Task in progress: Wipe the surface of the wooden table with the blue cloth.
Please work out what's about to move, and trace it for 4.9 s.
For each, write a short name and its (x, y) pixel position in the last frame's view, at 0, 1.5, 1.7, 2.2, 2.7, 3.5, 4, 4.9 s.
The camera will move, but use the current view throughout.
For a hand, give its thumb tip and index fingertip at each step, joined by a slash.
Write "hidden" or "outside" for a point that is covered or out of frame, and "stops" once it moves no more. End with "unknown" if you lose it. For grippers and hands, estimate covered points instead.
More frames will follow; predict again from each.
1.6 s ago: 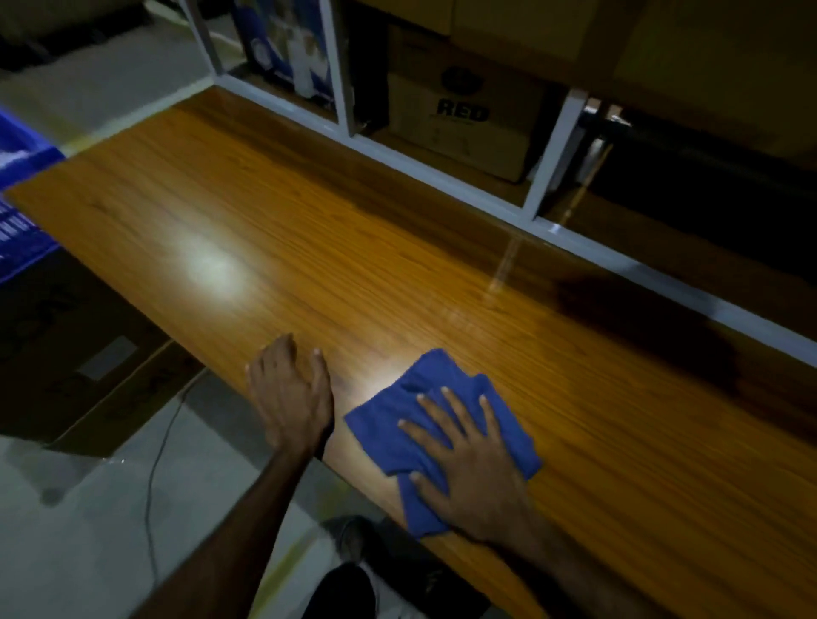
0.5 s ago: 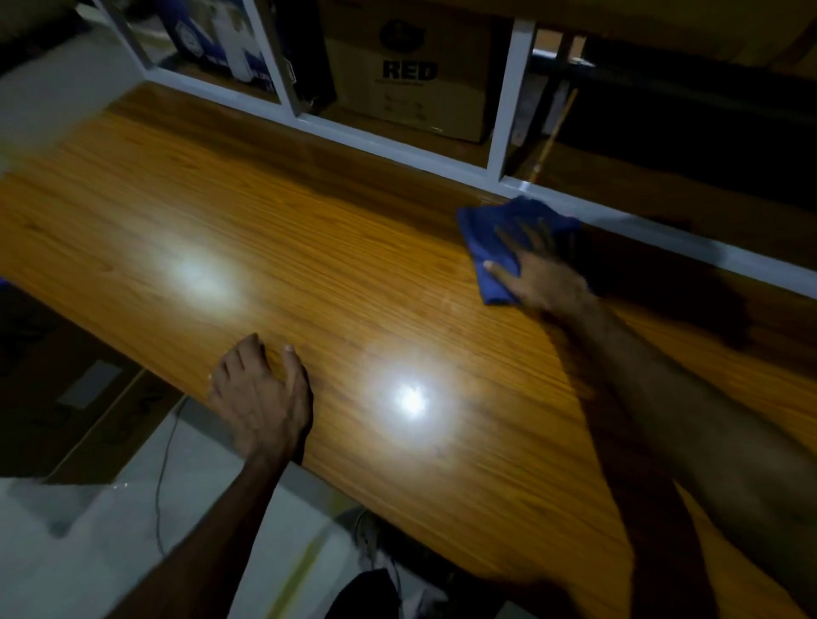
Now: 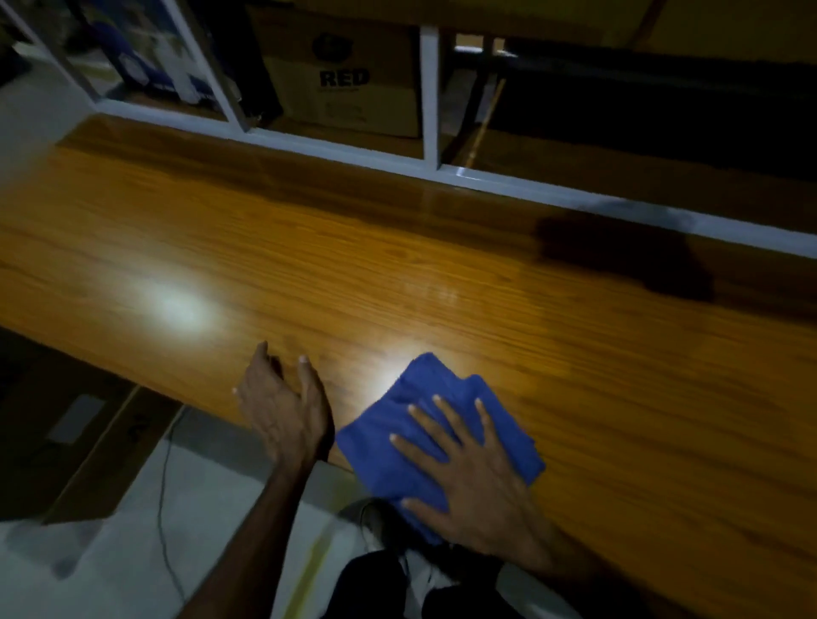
blue cloth: (434, 440) (624, 292) (629, 265) (649, 452) (647, 359) (712, 354) outside outside
left hand: (302, 358)/(262, 346) (455, 413)/(421, 378) (448, 407)/(412, 377) (453, 406)/(412, 377) (452, 405)/(410, 377) (455, 405)/(413, 375) (661, 479)/(601, 434) (664, 479)/(600, 436)
right hand: (403, 499)/(397, 436) (584, 302)/(597, 268) (589, 269)/(602, 248) (644, 505)/(605, 443) (610, 380)/(608, 333) (666, 355)/(678, 321) outside/(790, 470) outside

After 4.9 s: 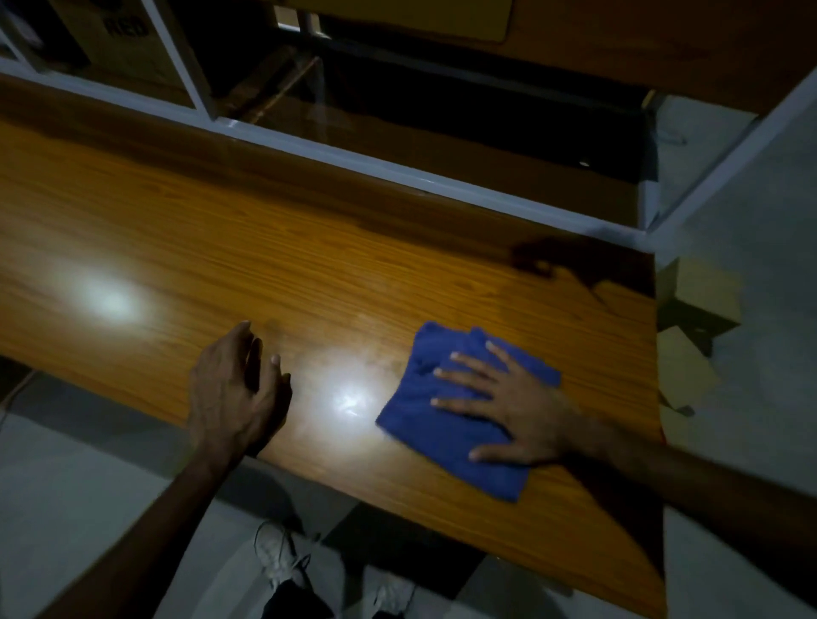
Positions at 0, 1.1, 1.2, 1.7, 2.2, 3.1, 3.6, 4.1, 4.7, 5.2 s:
blue cloth: (465, 406) (567, 322) (587, 283) (590, 463) (615, 309) (607, 528) (626, 448) (607, 331) (526, 309) (286, 361)
left hand: (275, 356)/(248, 329) (444, 415)/(407, 372) (445, 416)/(408, 371) (457, 421)/(413, 381) (476, 434)/(432, 394) (470, 435)/(429, 399) (466, 441)/(427, 405) (308, 354)/(291, 328) (205, 305)/(176, 289) (149, 300)/(128, 283)
right hand: (468, 449)/(437, 394) (545, 341)/(543, 298) (556, 291)/(569, 263) (549, 491)/(559, 428) (584, 319)/(601, 288) (589, 556)/(609, 499) (617, 468)/(613, 424) (572, 322)/(593, 299) (488, 304)/(515, 281) (253, 399)/(256, 350)

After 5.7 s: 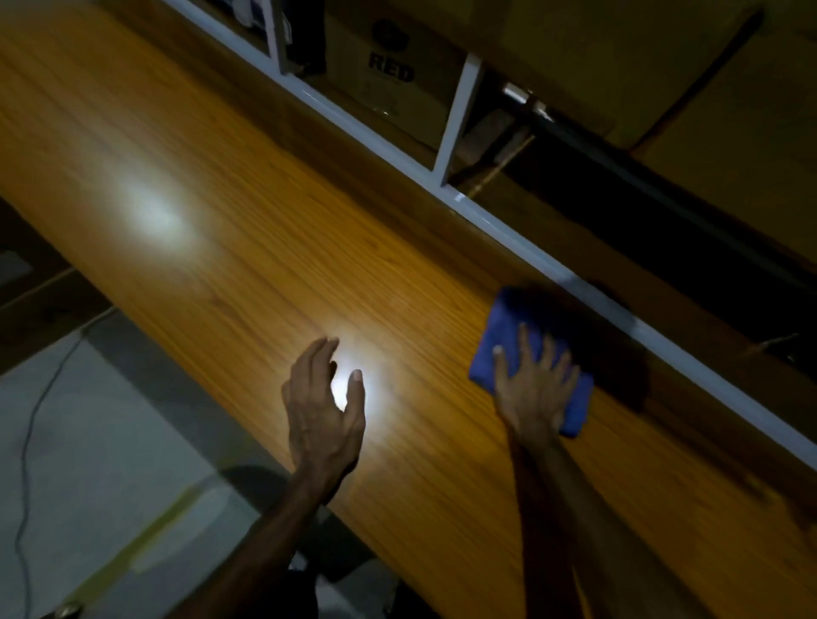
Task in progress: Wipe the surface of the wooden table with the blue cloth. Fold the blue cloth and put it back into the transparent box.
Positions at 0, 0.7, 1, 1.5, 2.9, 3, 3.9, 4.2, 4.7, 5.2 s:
blue cloth: (531, 357) (466, 283) (320, 292) (342, 184) (142, 92) (196, 76) (136, 19) (16, 32) outside outside
left hand: (352, 367)/(336, 339) (179, 258)/(167, 230) (163, 254)/(152, 227) (66, 170)/(53, 146) outside outside outside outside outside outside
right hand: (500, 350)/(528, 337) (438, 271)/(470, 275) (286, 292)/(319, 263) (312, 178)/(341, 202) (106, 95)/(135, 77) (163, 73)/(197, 71) (101, 14)/(133, 12) outside outside outside

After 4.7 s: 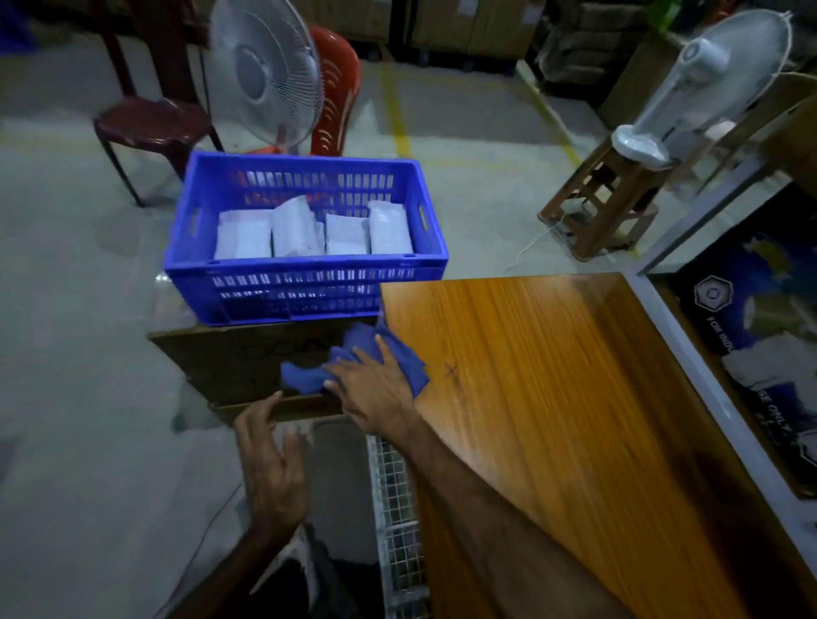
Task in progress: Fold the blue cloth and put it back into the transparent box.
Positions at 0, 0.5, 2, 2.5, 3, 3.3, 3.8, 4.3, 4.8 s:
blue cloth: (361, 364) (262, 487) (182, 411) (113, 384) (66, 377) (80, 313) (141, 223) (139, 210) (118, 218)
left hand: (289, 424)/(282, 399) (220, 523)/(232, 459) (165, 420)/(175, 394) (135, 398)/(139, 342) (76, 362)/(101, 332) (69, 317)/(95, 285) (155, 244)/(135, 207) (152, 228)/(144, 219) (122, 264)/(85, 263)
right hand: (332, 382)/(333, 371) (275, 463)/(265, 455) (213, 386)/(230, 371) (160, 393)/(139, 381) (88, 378)/(101, 341) (121, 313)/(130, 269) (157, 197)/(160, 159) (119, 162)/(130, 165) (151, 185)/(148, 176)

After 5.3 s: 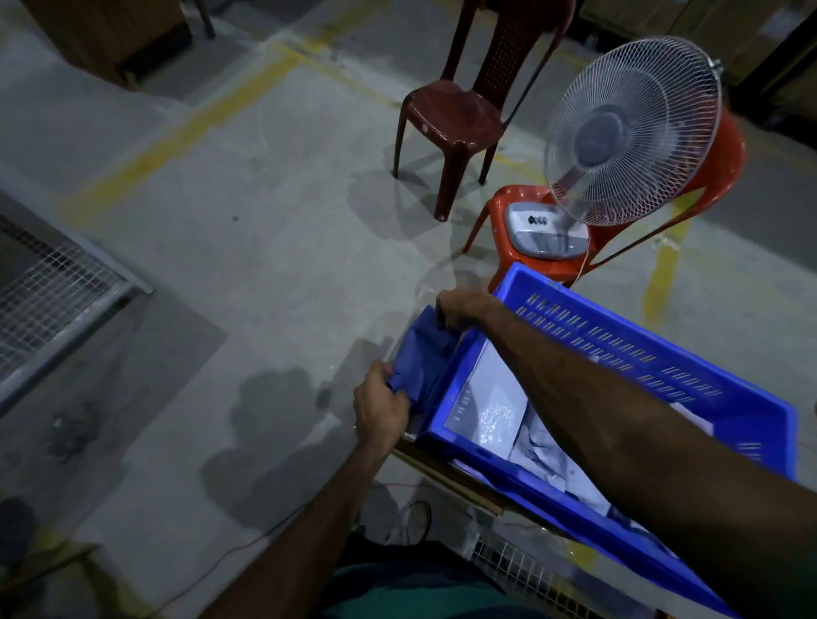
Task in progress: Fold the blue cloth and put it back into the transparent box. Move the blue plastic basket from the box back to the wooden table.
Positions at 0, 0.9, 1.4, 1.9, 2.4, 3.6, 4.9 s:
blue cloth: (423, 357) (430, 347) (425, 375) (419, 404) (419, 404) hidden hidden
blue plastic basket: (610, 428) (610, 428) (594, 428) (571, 418) (597, 413) outside outside
left hand: (393, 397)/(395, 382) (441, 346)/(436, 366) (482, 327)/(481, 344) (496, 316)/(489, 340) (516, 293)/(510, 323) outside outside
right hand: (447, 329)/(444, 318) (484, 304)/(476, 298) (698, 422)/(694, 413) (786, 477)/(759, 494) outside/(799, 492) outside unknown

